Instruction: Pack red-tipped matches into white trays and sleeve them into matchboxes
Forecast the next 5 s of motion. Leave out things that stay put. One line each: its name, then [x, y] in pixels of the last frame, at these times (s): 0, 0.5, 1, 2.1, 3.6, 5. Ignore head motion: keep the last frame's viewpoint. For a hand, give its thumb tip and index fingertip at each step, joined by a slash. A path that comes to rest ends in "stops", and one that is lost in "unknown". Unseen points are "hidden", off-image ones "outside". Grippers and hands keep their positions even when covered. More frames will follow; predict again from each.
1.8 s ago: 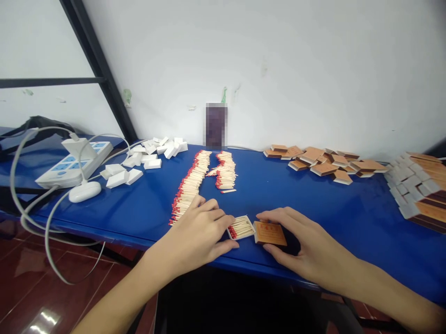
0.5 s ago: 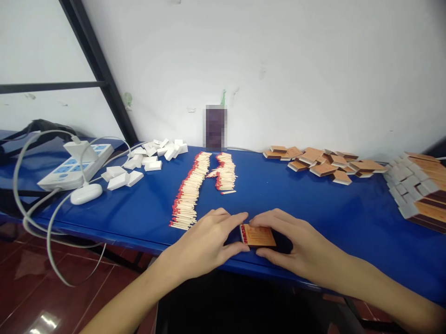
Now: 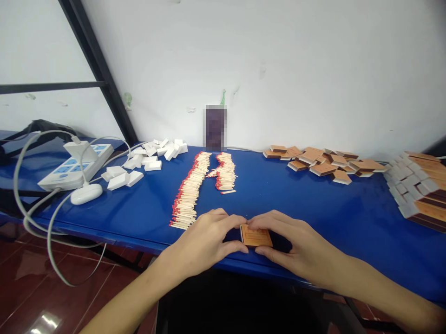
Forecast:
brown matchbox sleeve: [256, 236] [253, 235] [257, 234] outside hidden hidden
empty white tray: hidden hidden hidden hidden [178, 148] [238, 240]
left hand: [248, 252]/[247, 225] [250, 254]/[240, 247] [251, 255]/[242, 243] [242, 232]/[239, 238] [180, 153]/[177, 145] [237, 249]/[237, 232]
right hand: [259, 248]/[248, 233] [254, 247]/[244, 239] [261, 244]/[250, 236] [440, 210]/[428, 203] [279, 158]/[272, 146] [239, 189]/[233, 186]

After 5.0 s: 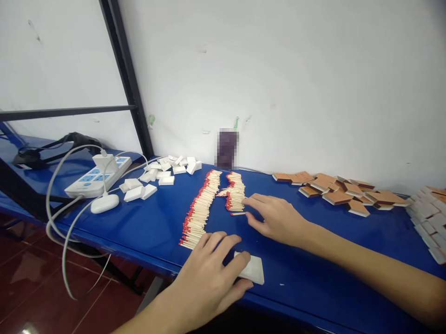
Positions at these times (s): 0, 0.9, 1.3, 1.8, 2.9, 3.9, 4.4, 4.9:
right hand: [250, 211]/[244, 208] [242, 217]/[241, 219] [244, 222]/[243, 225] [246, 214]/[244, 217] [243, 218]/[240, 220] [245, 216]/[237, 214] [244, 216]/[236, 216] [244, 217]/[239, 222]

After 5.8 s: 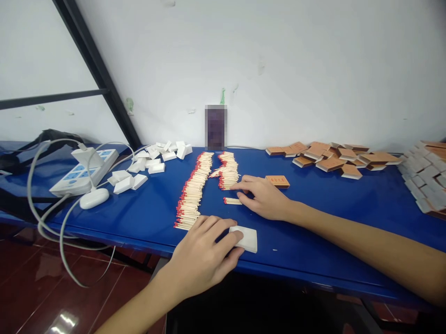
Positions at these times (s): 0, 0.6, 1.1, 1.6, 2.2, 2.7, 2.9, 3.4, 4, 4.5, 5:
right hand: [239, 193]/[226, 190] [242, 192]/[229, 191] [241, 193]/[232, 195] [234, 193]/[232, 197] [238, 190]/[230, 189] [238, 189]/[229, 191] [238, 189]/[232, 193] [238, 189]/[230, 193] [238, 190]/[234, 195] [234, 192]/[236, 197] [236, 194]/[229, 198]

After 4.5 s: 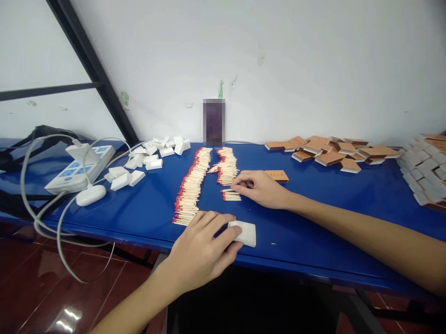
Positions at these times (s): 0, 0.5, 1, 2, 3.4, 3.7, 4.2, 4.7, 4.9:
small bunch of red-tipped matches: [231, 196] [231, 196] [232, 195] [233, 202] stops
right hand: [233, 187]/[234, 192] [235, 189]/[228, 193] [237, 190]/[232, 196] [235, 199]/[234, 202] [232, 200]/[235, 198] [233, 199]/[236, 197] [233, 197]/[236, 198] stops

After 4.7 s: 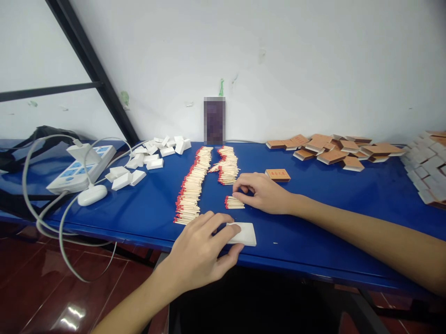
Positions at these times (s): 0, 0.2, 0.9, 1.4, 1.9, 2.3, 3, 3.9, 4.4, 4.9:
right hand: [234, 194]/[238, 197] [234, 192]/[237, 198] [237, 185]/[232, 184] [230, 184]/[233, 188] [233, 185]/[234, 190] [232, 183]/[232, 188] [234, 187]/[236, 191] stops

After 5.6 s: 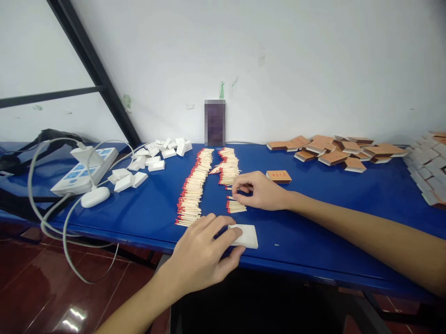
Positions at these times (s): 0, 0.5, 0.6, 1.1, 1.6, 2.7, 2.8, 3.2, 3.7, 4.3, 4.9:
red-tipped match: hidden hidden hidden hidden [229, 185] [234, 195] stops
right hand: [236, 195]/[237, 199] [235, 190]/[236, 194] [236, 193]/[237, 196] [236, 184]/[233, 187] [236, 185]/[233, 189] [235, 194]/[236, 197] [235, 189]/[234, 192] [235, 186]/[228, 189] [235, 185]/[227, 190] [234, 186]/[232, 190] [236, 186]/[231, 187]

